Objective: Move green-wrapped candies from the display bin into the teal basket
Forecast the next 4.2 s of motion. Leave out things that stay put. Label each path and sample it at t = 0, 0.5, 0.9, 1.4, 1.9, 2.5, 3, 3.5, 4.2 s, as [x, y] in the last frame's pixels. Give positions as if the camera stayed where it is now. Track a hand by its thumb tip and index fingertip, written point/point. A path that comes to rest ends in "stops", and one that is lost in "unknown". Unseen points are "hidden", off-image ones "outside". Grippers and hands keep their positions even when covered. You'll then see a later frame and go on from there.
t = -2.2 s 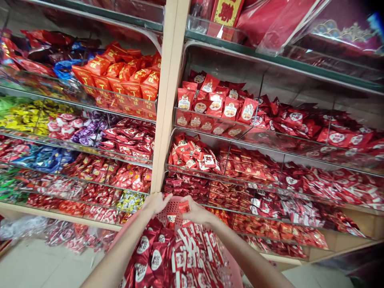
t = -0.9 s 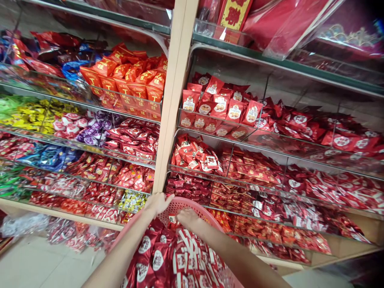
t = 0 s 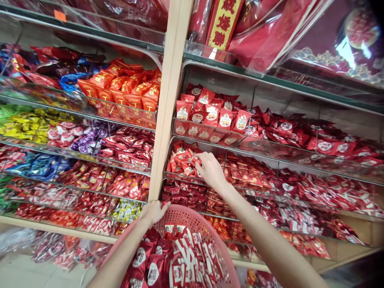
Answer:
pink perforated plastic basket: [171, 256] [171, 250] [172, 248] [172, 249] [168, 264] [169, 267] [171, 265] [173, 262] [171, 250]
small red candy packet with white label: hidden [189, 153] [189, 153] [198, 152] [193, 197] [177, 216] [172, 223] [166, 227] hidden
right hand: [196, 163]/[193, 159] [190, 152]/[193, 158] [192, 152]/[193, 157] [206, 154]/[210, 157] [192, 209]/[193, 202] [179, 218]/[177, 219] [176, 227]/[174, 225] [172, 230]/[169, 228] [172, 210]/[172, 212]

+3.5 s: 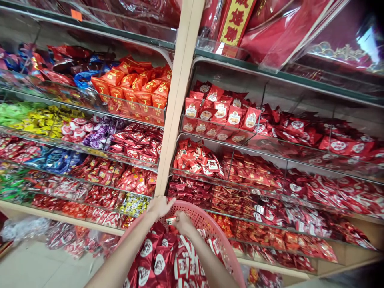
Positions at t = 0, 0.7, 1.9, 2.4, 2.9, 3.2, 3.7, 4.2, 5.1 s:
pink perforated plastic basket: [178, 254] [176, 243] [178, 254] [175, 250] [176, 246] [176, 245] [178, 247] [176, 254] [176, 253]
small red candy packet with white label: hidden hidden [185, 199] [178, 217] [176, 224] [176, 224] [176, 224] hidden hidden
small red candy packet with white label: hidden hidden hidden hidden hidden hidden [204, 165] [180, 214] [168, 221]
right hand: [177, 224]/[174, 222] [178, 205]/[178, 207] [192, 192]/[191, 197] [184, 215]/[183, 220] [181, 183]/[184, 189] [193, 165]/[198, 163] [200, 164]/[206, 161] [185, 224]/[183, 213] [171, 224]/[171, 224]

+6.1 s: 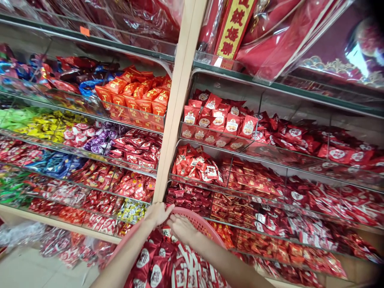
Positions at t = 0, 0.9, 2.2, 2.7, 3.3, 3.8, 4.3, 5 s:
pink perforated plastic basket: [174, 257] [174, 256] [174, 267] [174, 266] [175, 261] [175, 258] [174, 269] [174, 268]
small red candy packet with white label: hidden [196, 160] [183, 225] [182, 227] [184, 230] stops
small red candy packet with white label: hidden hidden hidden hidden hidden [197, 163] [178, 196] [169, 230]
right hand: [173, 229]/[168, 226] [201, 168]/[196, 157] [182, 234]/[183, 220] [184, 230]/[184, 220] [186, 182]/[184, 184] [192, 164]/[191, 166] [188, 201]/[187, 204] [170, 230]/[173, 233]

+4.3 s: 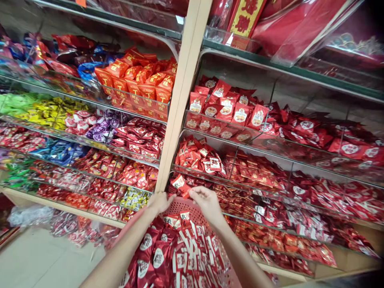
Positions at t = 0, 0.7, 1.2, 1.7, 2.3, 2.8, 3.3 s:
small red candy packet with white label: [181, 186] [170, 217] [168, 214] [167, 214] [167, 215] hidden hidden
right hand: [190, 191]/[189, 194] [171, 217]/[174, 220] [169, 220]/[174, 221] [168, 211]/[170, 213] [169, 212]/[170, 215] [179, 185]/[182, 194] [188, 158]/[187, 165]

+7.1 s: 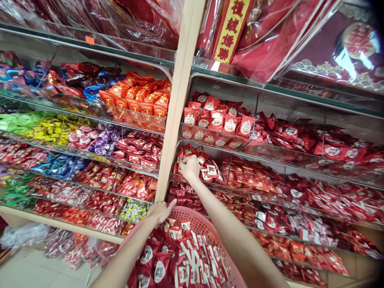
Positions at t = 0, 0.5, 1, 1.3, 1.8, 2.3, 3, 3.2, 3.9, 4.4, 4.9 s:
pink perforated plastic basket: [178, 257] [178, 260] [179, 263] [179, 262] [179, 262] [178, 258] [178, 258] [178, 261] [178, 267] stops
small red candy packet with white label: [182, 162] [179, 206] [182, 214] [177, 213] [177, 218] hidden hidden hidden hidden hidden hidden
small red candy packet with white label: hidden hidden hidden hidden hidden hidden [189, 163] [190, 162] [183, 218] [179, 220] [177, 220]
right hand: [183, 162]/[181, 164] [191, 206]/[191, 211] [190, 212]/[188, 215] [184, 210]/[181, 214] [180, 215]/[177, 217] [176, 188]/[177, 192] [189, 165]/[188, 169] [194, 164]/[195, 168] [184, 214]/[183, 210] [183, 224]/[180, 219] [180, 224]/[171, 214]

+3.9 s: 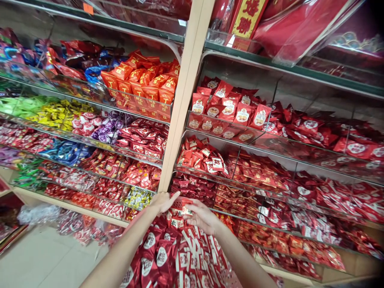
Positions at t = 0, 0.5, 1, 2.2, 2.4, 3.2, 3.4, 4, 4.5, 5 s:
pink perforated plastic basket: [179, 253] [178, 252] [178, 252] [179, 245] [180, 246] [180, 244] [178, 247] [178, 252] stops
small red candy packet with white label: hidden hidden hidden hidden hidden [192, 158] [194, 176] [194, 198] [190, 211] [185, 218]
right hand: [186, 204]/[185, 201] [186, 214]/[182, 209] [182, 214]/[174, 204] [180, 204]/[177, 203] [189, 171]/[188, 177] [199, 158]/[200, 156] [201, 179]/[201, 176] [194, 207]/[196, 197] [192, 209]/[192, 209] [187, 224]/[185, 220]

